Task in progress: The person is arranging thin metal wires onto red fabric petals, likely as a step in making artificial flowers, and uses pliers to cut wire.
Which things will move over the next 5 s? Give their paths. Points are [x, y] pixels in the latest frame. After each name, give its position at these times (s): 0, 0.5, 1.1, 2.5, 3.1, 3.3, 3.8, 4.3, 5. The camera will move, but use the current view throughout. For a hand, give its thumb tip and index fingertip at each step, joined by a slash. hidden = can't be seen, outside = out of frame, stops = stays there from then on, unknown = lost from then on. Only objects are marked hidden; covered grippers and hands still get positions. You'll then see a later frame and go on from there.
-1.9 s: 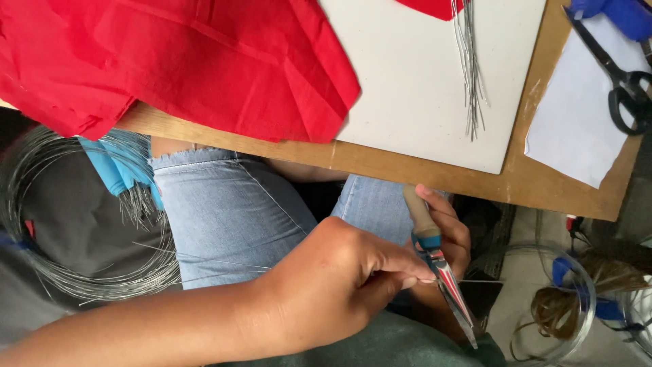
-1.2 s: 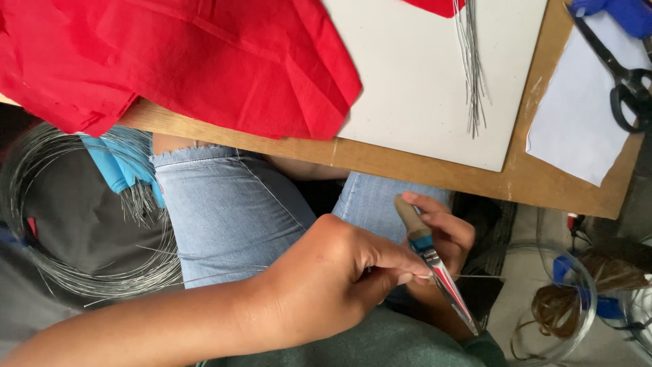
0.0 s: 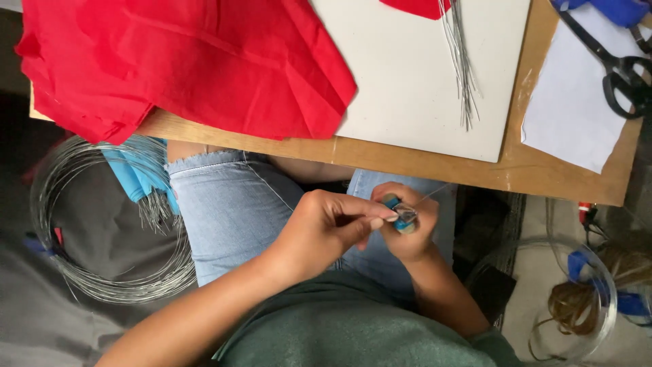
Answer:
blue and beige handled pliers: [399, 215] [405, 215] [421, 219] [593, 113] stops
thin wire piece with bent tip: hidden hidden hidden [425, 68] [425, 68] [432, 58] outside [574, 6] outside
long thin wire strand: [438, 191] [476, 188] hidden [414, 281] [418, 266] [419, 258] [413, 257] [415, 257] [410, 252]
left hand: [382, 222]/[396, 212] [381, 219]/[394, 209] [334, 219]/[370, 212] [341, 207]/[351, 194] [348, 176]/[360, 168] [354, 183]/[368, 173] [345, 180]/[360, 171] [344, 179]/[358, 171] [342, 179]/[354, 175]
right hand: [370, 213]/[373, 205] [365, 203]/[376, 207] [387, 220]/[391, 228] [594, 99]/[594, 132] [487, 62]/[494, 57] [428, 37]/[437, 47] outside/[498, 12] outside outside/[526, 9]

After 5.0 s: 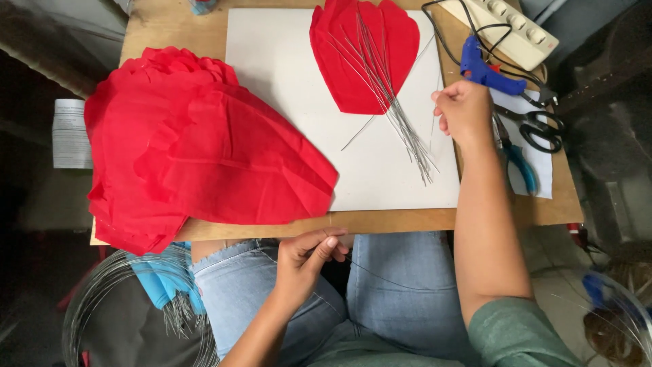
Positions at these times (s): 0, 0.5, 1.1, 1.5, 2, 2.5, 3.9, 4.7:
thin wire piece with bent tip: [439, 87] [407, 102] stops
straight thin wire piece: [379, 110] [376, 112] [374, 168] [372, 234] [370, 259] [365, 265] stops
long thin wire strand: [402, 287] [408, 285] [399, 293] [387, 281] [378, 302] [383, 305] [378, 294] [377, 294]
left hand: [336, 239]/[345, 235] [339, 240]/[348, 236] [334, 228]/[335, 220] [351, 222]/[346, 207] [355, 225]/[349, 209] [367, 234]/[358, 218] [357, 230]/[354, 223] [349, 231]/[347, 229]
right hand: [435, 93]/[436, 101] [388, 120]/[385, 121] [397, 168]/[403, 174] [388, 237]/[386, 234] [370, 261]/[369, 263] [370, 264]/[369, 265] [363, 257]/[362, 247] [360, 257]/[354, 256]

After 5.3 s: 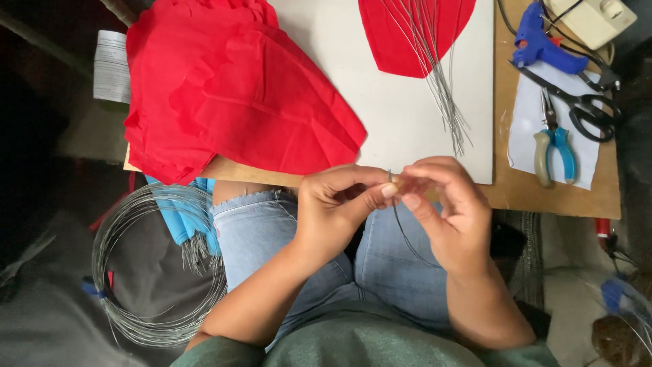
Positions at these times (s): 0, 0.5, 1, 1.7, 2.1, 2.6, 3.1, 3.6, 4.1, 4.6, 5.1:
straight thin wire piece: [399, 224] [407, 231] [402, 225] [401, 216] [395, 212] [389, 210] [403, 178] [385, 178] [376, 169] [378, 162] [406, 142]
long thin wire strand: [416, 254] [421, 267] [419, 258] [423, 256] [419, 251] [414, 258] [427, 243] [429, 226] [411, 221] [410, 239] [421, 229]
left hand: [401, 187]/[397, 183] [419, 199]/[416, 186] [404, 186]/[400, 176] [395, 170]/[392, 159] [394, 165]/[389, 155] [391, 164]/[386, 152] [409, 199]/[404, 185] [398, 187]/[395, 183] [383, 173]/[378, 169] [389, 173]/[382, 163] [412, 205]/[409, 197]
right hand: [405, 188]/[408, 169] [420, 173]/[398, 181] [412, 200]/[409, 199] [405, 175]/[406, 149] [388, 195]/[391, 198] [382, 195]/[385, 199] [401, 166]/[403, 166] [414, 168]/[407, 171] [392, 193]/[389, 197] [392, 194]/[389, 197] [407, 172]/[404, 176]

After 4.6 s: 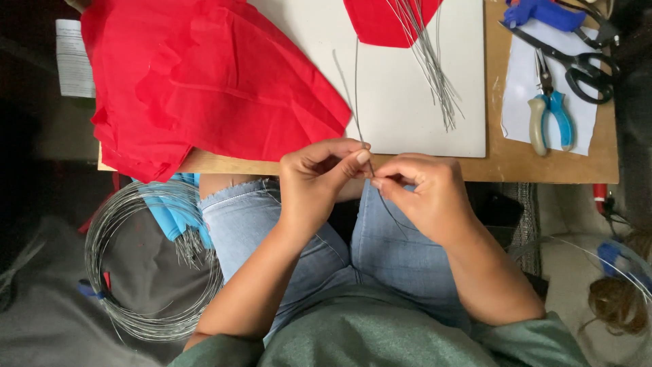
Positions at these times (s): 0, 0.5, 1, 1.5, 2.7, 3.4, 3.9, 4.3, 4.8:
straight thin wire piece: [362, 143] [391, 119] [315, 114] [298, 115] [419, 115] [428, 114] [389, 113] [344, 121] [301, 164]
long thin wire strand: [399, 222] [411, 212] [397, 193] [383, 177] [428, 206] [423, 203] [427, 205] [407, 185] [409, 190]
left hand: [374, 154]/[366, 143] [401, 186]/[398, 178] [372, 165]/[368, 159] [357, 154]/[352, 147] [423, 194]/[422, 182] [426, 188]/[427, 175] [418, 190]/[414, 184] [400, 179]/[391, 172] [407, 193]/[400, 186]
right hand: [379, 176]/[375, 180] [392, 152]/[389, 157] [391, 188]/[387, 189] [386, 181]/[386, 173] [410, 164]/[418, 164] [416, 147]/[426, 149] [396, 161]/[396, 154] [406, 193]/[406, 189] [411, 194]/[410, 196]

